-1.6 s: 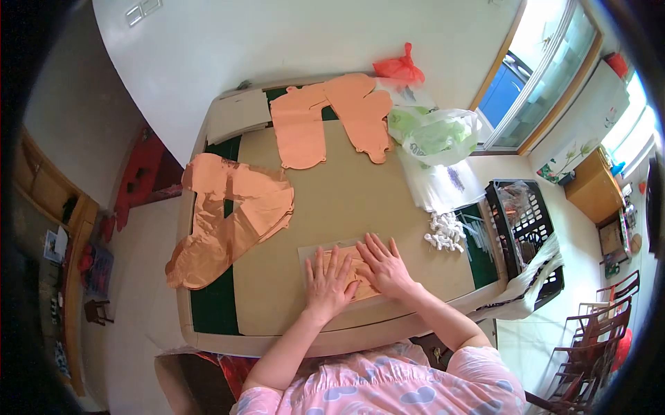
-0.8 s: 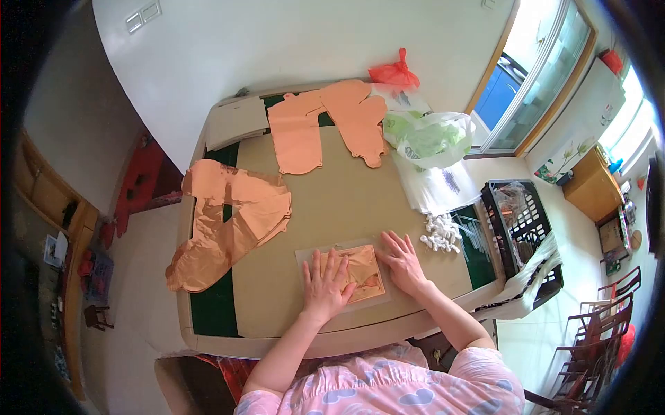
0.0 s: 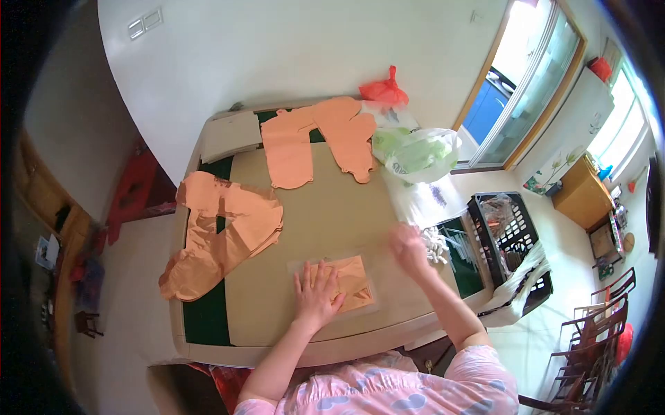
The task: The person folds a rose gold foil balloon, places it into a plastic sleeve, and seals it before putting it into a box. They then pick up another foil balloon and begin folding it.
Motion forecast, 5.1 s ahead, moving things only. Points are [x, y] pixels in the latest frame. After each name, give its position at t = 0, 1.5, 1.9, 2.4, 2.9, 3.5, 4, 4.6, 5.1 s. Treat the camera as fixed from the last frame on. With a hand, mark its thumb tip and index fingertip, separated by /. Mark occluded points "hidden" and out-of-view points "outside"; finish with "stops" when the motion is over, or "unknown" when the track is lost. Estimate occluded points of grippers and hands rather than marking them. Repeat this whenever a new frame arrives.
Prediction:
folded rose gold foil balloon: [341, 284] [341, 284] [341, 284] [341, 284] [339, 283] [360, 287] [350, 289] [355, 284] [351, 284]
cardboard backing card: [334, 287] [334, 287] [334, 287] [334, 287] [331, 286] [352, 294] [343, 295] [349, 291] [344, 292]
clear plastic sleeve with printed text: hidden [322, 221] [323, 223] [323, 223] [323, 223] [319, 227] [326, 234] [328, 238] [327, 246]
left hand: [344, 295]/[334, 269] [343, 295]/[334, 269] [342, 295]/[335, 268] [340, 294]/[334, 269] [340, 293]/[333, 269] [312, 259]/[312, 255] [326, 258]/[326, 257] [329, 272]/[329, 268] [326, 275]/[326, 272]
right hand: [392, 242]/[392, 230] [344, 245]/[341, 238] [372, 268]/[372, 261] [383, 283]/[384, 286] [360, 285]/[365, 284] [384, 287]/[388, 288] [372, 291]/[378, 292] [375, 282]/[377, 281] [382, 307]/[368, 282]

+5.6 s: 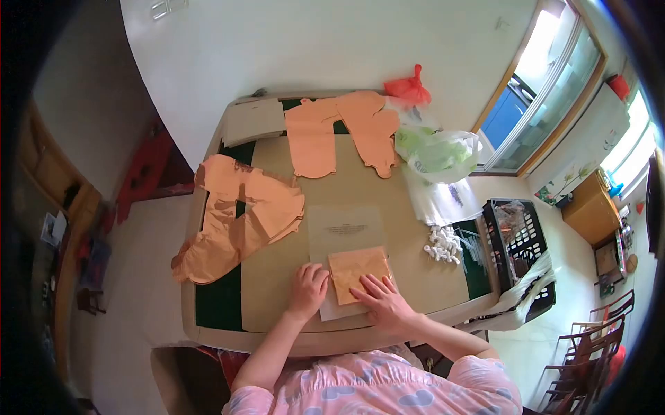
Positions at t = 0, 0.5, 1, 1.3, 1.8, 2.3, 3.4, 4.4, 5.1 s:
left hand: [326, 277]/[326, 273] [324, 286]/[328, 278] [323, 290]/[331, 280] [326, 294]/[333, 286] [327, 295]/[334, 286] [336, 298]/[337, 283] stops
right hand: [371, 311]/[354, 289] [345, 273]/[336, 258] [352, 306]/[340, 281] [351, 304]/[339, 278] [351, 303]/[339, 278] [354, 287]/[341, 271] [350, 284]/[339, 269] [345, 284]/[338, 258] [360, 284]/[357, 255]

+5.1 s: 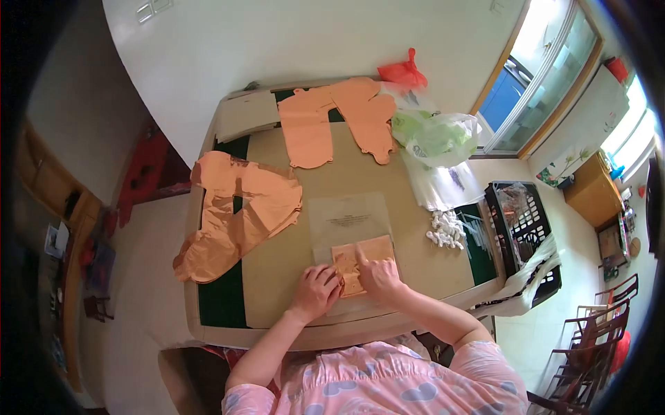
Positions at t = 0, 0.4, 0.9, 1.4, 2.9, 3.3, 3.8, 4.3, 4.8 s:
folded rose gold foil balloon: [365, 266] [363, 266] [366, 265] [363, 266] [358, 240] [350, 249] [353, 246] [353, 243] [358, 243]
cardboard backing card: [357, 275] [357, 275] [357, 275] [357, 275] [348, 242] [340, 252] [345, 251] [348, 247] [352, 246]
clear plastic sleeve with printed text: [350, 226] [350, 226] [350, 226] [350, 226] [346, 210] [336, 223] [344, 237] [348, 245] [352, 244]
left hand: [338, 288]/[339, 277] [339, 288]/[340, 276] [338, 289]/[339, 277] [338, 287]/[339, 275] [311, 254]/[336, 237] [340, 254]/[341, 245] [354, 266]/[354, 256] [364, 282]/[369, 277] [364, 306]/[365, 288]
right hand: [363, 274]/[358, 245] [371, 272]/[371, 244] [341, 281]/[337, 253] [389, 319]/[372, 306] [376, 272]/[357, 254] [365, 279]/[346, 258] [362, 283]/[356, 271] [358, 280]/[360, 270] [363, 279]/[362, 272]

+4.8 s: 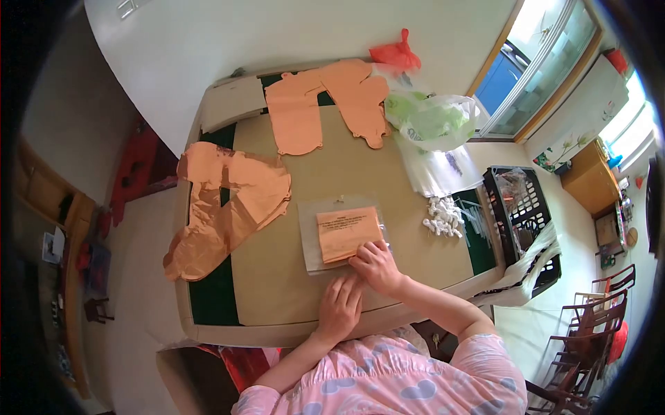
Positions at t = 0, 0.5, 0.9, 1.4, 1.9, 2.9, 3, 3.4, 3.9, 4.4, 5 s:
left hand: [359, 300]/[359, 282] [358, 290]/[354, 268] [358, 290]/[354, 269] [359, 295]/[358, 275] [358, 293]/[359, 275] [360, 294]/[359, 276] [360, 294]/[359, 276] [358, 298]/[361, 280] [359, 300]/[361, 283] [353, 305]/[357, 293] [350, 305]/[354, 293]
right hand: [357, 271]/[356, 264] [357, 267]/[357, 261] [353, 260]/[355, 254] [365, 247]/[364, 244] [348, 207]/[344, 196] [334, 202]/[335, 202] [334, 204]/[334, 202] [355, 268]/[353, 256] [356, 264]/[357, 259] [384, 270]/[383, 266] [437, 232]/[439, 231]

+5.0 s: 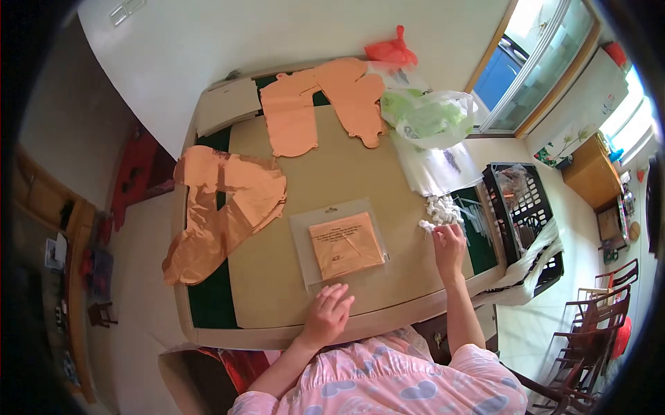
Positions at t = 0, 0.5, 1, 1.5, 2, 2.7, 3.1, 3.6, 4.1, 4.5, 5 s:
folded rose gold foil balloon: [346, 245] [346, 245] [346, 245] [346, 245] [348, 241] [348, 238] [346, 231] [341, 228] [341, 230] [345, 238] [343, 242]
cardboard backing card: [338, 247] [338, 247] [338, 247] [338, 247] [338, 247] [340, 244] [338, 237] [334, 233] [332, 233] [337, 240] [335, 245]
clear plastic sleeve with printed text: [338, 244] [338, 244] [338, 244] [338, 244] [340, 240] [341, 238] [338, 231] [333, 227] [332, 228] [337, 236] [335, 241]
small white ribbon bundle: [427, 225] [394, 256] [394, 255] [443, 241] [363, 272] [365, 270] [364, 265] [356, 251] hidden hidden hidden
left hand: [346, 307]/[350, 295] [317, 288]/[315, 271] [345, 281]/[346, 259] [356, 272]/[351, 245] [349, 269]/[350, 244] [347, 259]/[352, 241] [340, 248]/[349, 232] [339, 249]/[344, 232] [336, 251]/[345, 234] [352, 272]/[350, 243] [358, 284]/[356, 249]
right hand: [436, 232]/[438, 230] [428, 239]/[429, 238] [406, 256]/[405, 251] [444, 239]/[445, 236] [373, 276]/[374, 272] [367, 300]/[365, 282] [361, 295]/[358, 275] [357, 282]/[354, 265] [338, 276]/[337, 257] [389, 301]/[386, 293] [468, 244]/[474, 243]

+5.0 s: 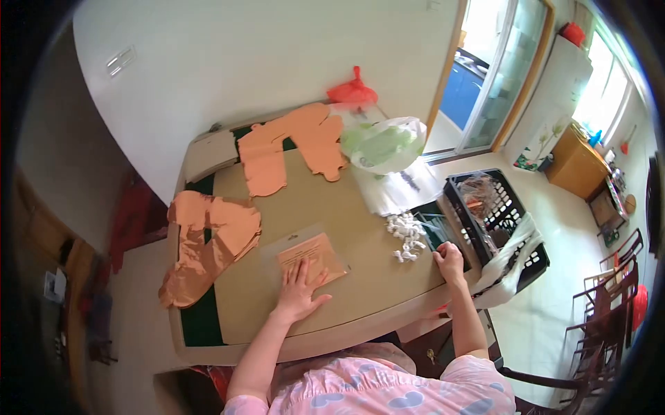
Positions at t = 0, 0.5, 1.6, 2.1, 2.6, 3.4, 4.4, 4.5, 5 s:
folded rose gold foil balloon: [312, 261] [312, 261] [312, 261] [312, 261] [312, 261] [312, 272] [324, 266] [326, 266] [318, 267]
cardboard backing card: [306, 264] [306, 264] [306, 264] [306, 264] [306, 264] [306, 274] [318, 266] [320, 266] [312, 267]
thin clear plastic straw: [432, 247] [332, 304] hidden hidden hidden hidden hidden hidden hidden
left hand: [327, 299]/[322, 268] [279, 294]/[279, 280] [292, 305]/[281, 282] [296, 302]/[281, 278] [308, 294]/[299, 281] [352, 286]/[347, 285] [144, 322]/[146, 320] [149, 327]/[147, 326] [234, 303]/[231, 297]
right hand: [434, 254]/[440, 251] [349, 312]/[351, 310] [339, 278]/[340, 272] [350, 269]/[351, 261] [349, 268]/[352, 258] [354, 280]/[356, 264] [363, 281]/[358, 270] [366, 282]/[361, 273] [360, 285]/[358, 280]

